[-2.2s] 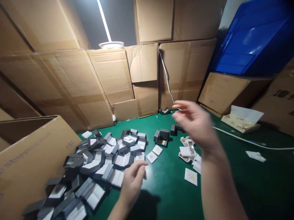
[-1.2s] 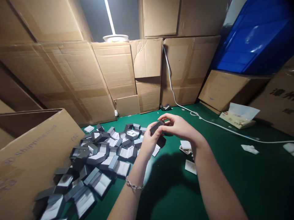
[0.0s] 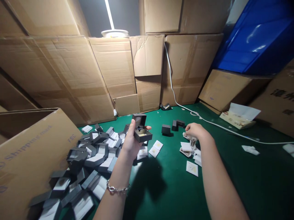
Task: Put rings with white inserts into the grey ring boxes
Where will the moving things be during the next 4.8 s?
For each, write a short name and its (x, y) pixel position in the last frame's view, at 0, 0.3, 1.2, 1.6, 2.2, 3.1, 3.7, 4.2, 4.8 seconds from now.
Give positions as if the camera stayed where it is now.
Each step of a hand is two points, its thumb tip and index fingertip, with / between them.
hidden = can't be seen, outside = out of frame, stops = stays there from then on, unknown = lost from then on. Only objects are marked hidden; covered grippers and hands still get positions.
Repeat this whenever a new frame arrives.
grey hinged ring box: (142, 128) (143, 129) (145, 129) (146, 130) (148, 130) stops
small white liner piece: hidden hidden hidden (169, 125) (150, 131) (146, 132) (148, 133) (145, 132) (147, 134)
left hand: (133, 121)/(144, 119) (133, 121)/(145, 119) (135, 122)/(146, 120) (136, 123)/(149, 121) (133, 124)/(150, 124) (136, 123)/(152, 122) (137, 123)/(150, 122) unknown
right hand: (187, 135)/(186, 132) (183, 133)/(181, 130) (173, 136)/(176, 139) (170, 126)/(167, 121) (153, 132)/(151, 126) (145, 129)/(151, 118) (146, 128)/(149, 119) (148, 126)/(146, 126) (150, 126)/(151, 128)

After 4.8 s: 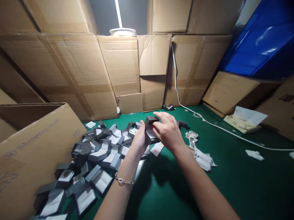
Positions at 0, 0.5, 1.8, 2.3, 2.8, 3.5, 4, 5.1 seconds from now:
white square lid insert: (159, 146) (159, 146) (159, 146) (159, 146) (161, 144) (160, 127) (155, 125) (147, 124)
left hand: (142, 122)/(152, 122) (144, 123)/(155, 122) (154, 134)/(154, 125) unknown
right hand: (154, 125)/(154, 126) (154, 126)/(155, 126) (155, 130)/(150, 126) (159, 122)/(156, 124) (165, 144)/(161, 141) (165, 126)/(163, 125) (161, 126)/(159, 123) (152, 121)/(150, 121)

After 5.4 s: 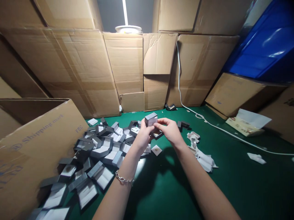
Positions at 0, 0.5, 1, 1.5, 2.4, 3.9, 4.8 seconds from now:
grey hinged ring box: (153, 125) (155, 128) (161, 133) (159, 133) (157, 128) (159, 136) (161, 139)
white square lid insert: (153, 122) (154, 125) (159, 128) (160, 128) (155, 122) hidden hidden
white ring cushion insert: hidden hidden hidden hidden hidden (167, 124) (162, 121)
left hand: (154, 124)/(151, 117) (154, 129)/(153, 121) (159, 136)/(161, 125) (162, 134)/(160, 126) (157, 128)/(155, 120) (166, 133)/(166, 122) (167, 137)/(167, 128)
right hand: (153, 124)/(154, 122) (155, 124)/(157, 122) (157, 131)/(155, 125) (157, 129)/(157, 128) (184, 134)/(190, 121) (166, 115)/(163, 117) (166, 114)/(159, 119)

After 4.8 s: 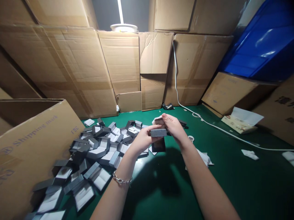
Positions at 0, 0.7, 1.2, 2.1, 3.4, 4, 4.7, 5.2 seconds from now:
grey hinged ring box: (158, 139) (159, 135) (159, 138) (158, 141) (150, 130) (150, 132) (143, 126) (142, 125)
white ring cushion insert: (158, 120) (158, 120) (159, 122) (166, 121) (158, 120) (156, 121) (156, 123) (150, 128)
left hand: (164, 137)/(164, 127) (165, 133)/(163, 131) (165, 135)/(163, 134) (167, 139)/(165, 135) (157, 126)/(156, 122) (157, 129)/(156, 124) (148, 122)/(146, 120) (144, 121)/(136, 117)
right hand: (162, 114)/(156, 119) (165, 118)/(161, 112) (157, 125)/(156, 119) (165, 114)/(164, 109) (162, 119)/(157, 111) (155, 124)/(151, 118) (155, 126)/(153, 121) (148, 131)/(146, 124)

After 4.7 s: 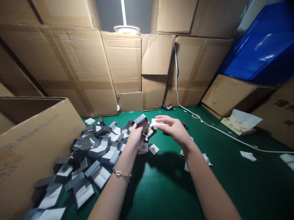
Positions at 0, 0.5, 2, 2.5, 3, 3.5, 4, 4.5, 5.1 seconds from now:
grey hinged ring box: (144, 126) (142, 125) (148, 124) (149, 125) (145, 124) (153, 127) stops
white square lid insert: hidden hidden hidden hidden (143, 120) (152, 121) stops
white ring cushion insert: (157, 123) (151, 128) (154, 128) (154, 128) (150, 128) (151, 130) (151, 128) (154, 130) (154, 128)
left hand: (149, 122)/(147, 120) (145, 121)/(137, 117) (145, 120)/(138, 118) (142, 121)/(140, 119) (135, 121)/(141, 117) (149, 126)/(149, 121) (154, 130)/(152, 121) (151, 129)/(153, 126) (152, 126)/(154, 124)
right hand: (156, 126)/(154, 121) (149, 131)/(147, 123) (152, 132)/(150, 121) (151, 132)/(150, 119) (147, 133)/(147, 118) (153, 129)/(148, 128) (154, 127)/(150, 127) (156, 126)/(150, 125) (159, 127)/(156, 126)

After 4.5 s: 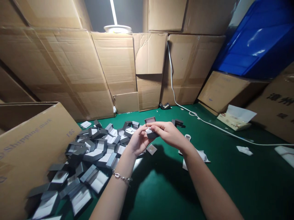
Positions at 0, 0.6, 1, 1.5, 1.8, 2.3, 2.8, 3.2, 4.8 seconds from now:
grey hinged ring box: (151, 128) (149, 127) (148, 126) (145, 124) (145, 124) (149, 128) (144, 125) (147, 124) hidden
white square lid insert: (150, 122) (148, 121) (147, 121) (144, 120) (144, 119) (149, 122) (143, 120) (147, 122) hidden
left hand: (147, 129)/(149, 126) (147, 127)/(150, 124) (152, 131)/(149, 120) (150, 133)/(140, 117) (147, 127)/(144, 116) (144, 124)/(149, 121) (146, 127)/(145, 121) (153, 128)/(146, 119) (185, 199)/(190, 203)
right hand: (151, 126)/(145, 126) (154, 128)/(152, 126) (153, 129)/(150, 128) (151, 130)/(149, 130) (150, 130)/(146, 129) (149, 131)/(146, 132) (146, 132)/(143, 129) (150, 123)/(155, 135) (137, 111)/(141, 115)

